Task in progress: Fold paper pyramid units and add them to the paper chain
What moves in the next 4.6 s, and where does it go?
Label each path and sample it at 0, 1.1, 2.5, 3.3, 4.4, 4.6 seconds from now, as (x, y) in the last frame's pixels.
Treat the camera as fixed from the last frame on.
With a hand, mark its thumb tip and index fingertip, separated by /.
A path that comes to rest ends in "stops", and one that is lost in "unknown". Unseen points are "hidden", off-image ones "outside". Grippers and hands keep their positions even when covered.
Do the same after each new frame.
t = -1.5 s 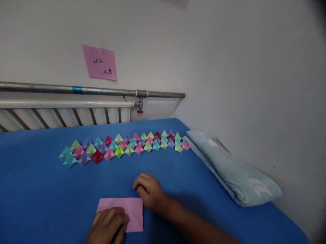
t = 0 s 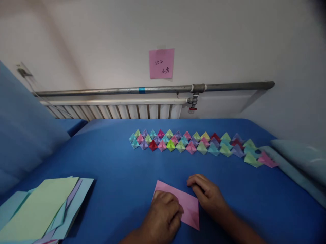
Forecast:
pink origami paper: (177, 204) (179, 208) (175, 207) (181, 217) (179, 215) (178, 212)
left hand: (178, 212)/(185, 214) (171, 201)/(174, 201) (163, 189)/(167, 183) (173, 206)/(180, 199) (173, 201)/(170, 201) (170, 197)/(167, 199)
right hand: (193, 183)/(189, 188) (195, 184)/(190, 187) (191, 200)/(187, 198) (192, 213)/(182, 208) (194, 209)/(186, 206) (195, 205)/(187, 202)

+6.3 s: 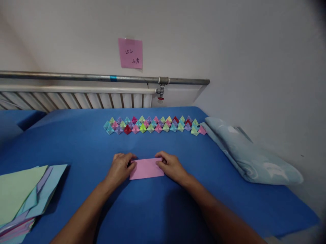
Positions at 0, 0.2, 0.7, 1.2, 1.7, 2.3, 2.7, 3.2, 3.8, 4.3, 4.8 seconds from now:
pink origami paper: (147, 168) (147, 165) (153, 159) (148, 154) (150, 156) (146, 159) (143, 161) (146, 158) (143, 162) stops
left hand: (135, 161)/(137, 159) (135, 159)/(136, 157) (146, 169)/(148, 160) (139, 158)/(141, 158) (141, 162)/(144, 161) (141, 162)/(144, 162) (142, 169)/(146, 167) (133, 155)/(137, 156) (148, 176)/(148, 171) (145, 167)/(144, 172) (145, 166)/(142, 171)
right hand: (158, 162)/(154, 158) (159, 158)/(156, 156) (160, 153)/(160, 150) (161, 155)/(161, 145) (157, 163)/(159, 146) (156, 166)/(152, 166) (154, 167)/(151, 168) (158, 161)/(152, 161) (157, 168)/(152, 168) (158, 164)/(157, 164) (156, 163)/(158, 166)

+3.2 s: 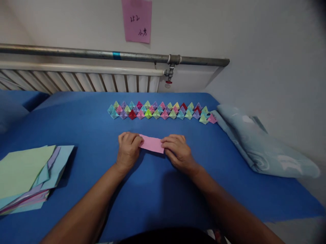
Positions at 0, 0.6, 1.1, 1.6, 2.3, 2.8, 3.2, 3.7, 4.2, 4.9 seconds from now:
pink origami paper: (152, 144) (148, 148) (148, 146) (148, 146) (148, 147) (148, 146) (150, 145) (163, 155) (161, 156) (159, 156)
left hand: (138, 140)/(142, 141) (153, 161)/(153, 156) (150, 153)/(149, 157) (150, 151)/(147, 156) (147, 154)/(143, 155) (150, 155)/(151, 155) (151, 153)/(151, 153) (157, 153)/(156, 155) (154, 153)/(149, 160) (149, 158)/(156, 158)
right hand: (165, 147)/(158, 147) (162, 154)/(158, 154) (164, 150)/(162, 150) (161, 149)/(163, 152) (164, 150)/(164, 149) (162, 153)/(161, 152) (161, 146)/(163, 146) (163, 149)/(159, 150) (157, 146)/(160, 148) (166, 156)/(160, 149)

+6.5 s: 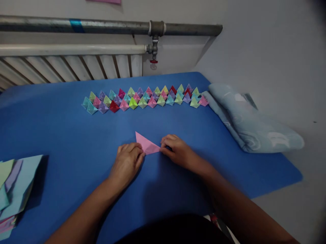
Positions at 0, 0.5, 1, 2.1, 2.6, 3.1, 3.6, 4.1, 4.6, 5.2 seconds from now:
pink origami paper: (146, 145) (146, 145) (146, 145) (143, 141) (142, 145) (145, 149) (150, 152) (146, 153) (141, 152) (139, 152)
left hand: (143, 152)/(144, 153) (142, 151)/(142, 152) (136, 155)/(149, 148) (136, 145)/(135, 149) (133, 145)/(133, 150) (134, 148)/(134, 153) (141, 151)/(140, 155) (147, 157)/(141, 140) (135, 152)/(137, 144) (132, 145)/(133, 140)
right hand: (161, 147)/(162, 151) (162, 147)/(164, 151) (163, 148)/(161, 148) (144, 144)/(150, 143) (150, 137)/(151, 132) (150, 138)/(150, 131) (144, 153)/(142, 137) (145, 147)/(138, 142) (148, 148)/(137, 143) (144, 146)/(138, 145)

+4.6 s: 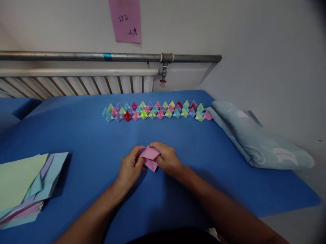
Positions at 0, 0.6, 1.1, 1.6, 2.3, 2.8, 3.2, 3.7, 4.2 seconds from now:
pink origami paper: (150, 157) (149, 156) (146, 155) (144, 159) (146, 164) (147, 163) stops
left hand: (145, 156)/(147, 149) (145, 148)/(145, 145) (146, 150)/(141, 144) (144, 149)/(142, 154) (145, 151)/(144, 156) (142, 155)/(147, 153) (143, 167)/(148, 164) (143, 168)/(145, 165) (145, 166)/(144, 166)
right hand: (156, 155)/(147, 148) (153, 151)/(148, 150) (150, 151)/(150, 144) (147, 161)/(146, 150) (148, 160)/(145, 150) (153, 156)/(149, 159) (161, 155)/(155, 158) (156, 166)/(152, 163) (157, 163)/(153, 163)

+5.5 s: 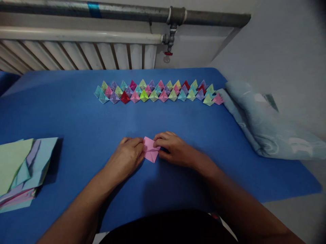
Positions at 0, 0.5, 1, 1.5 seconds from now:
left hand: (144, 149)/(146, 149) (141, 148)/(141, 151) (140, 146)/(139, 151) (139, 146)/(140, 145)
right hand: (158, 151)/(154, 150) (158, 143)/(159, 149) (157, 142)/(159, 147) (158, 142)/(160, 146)

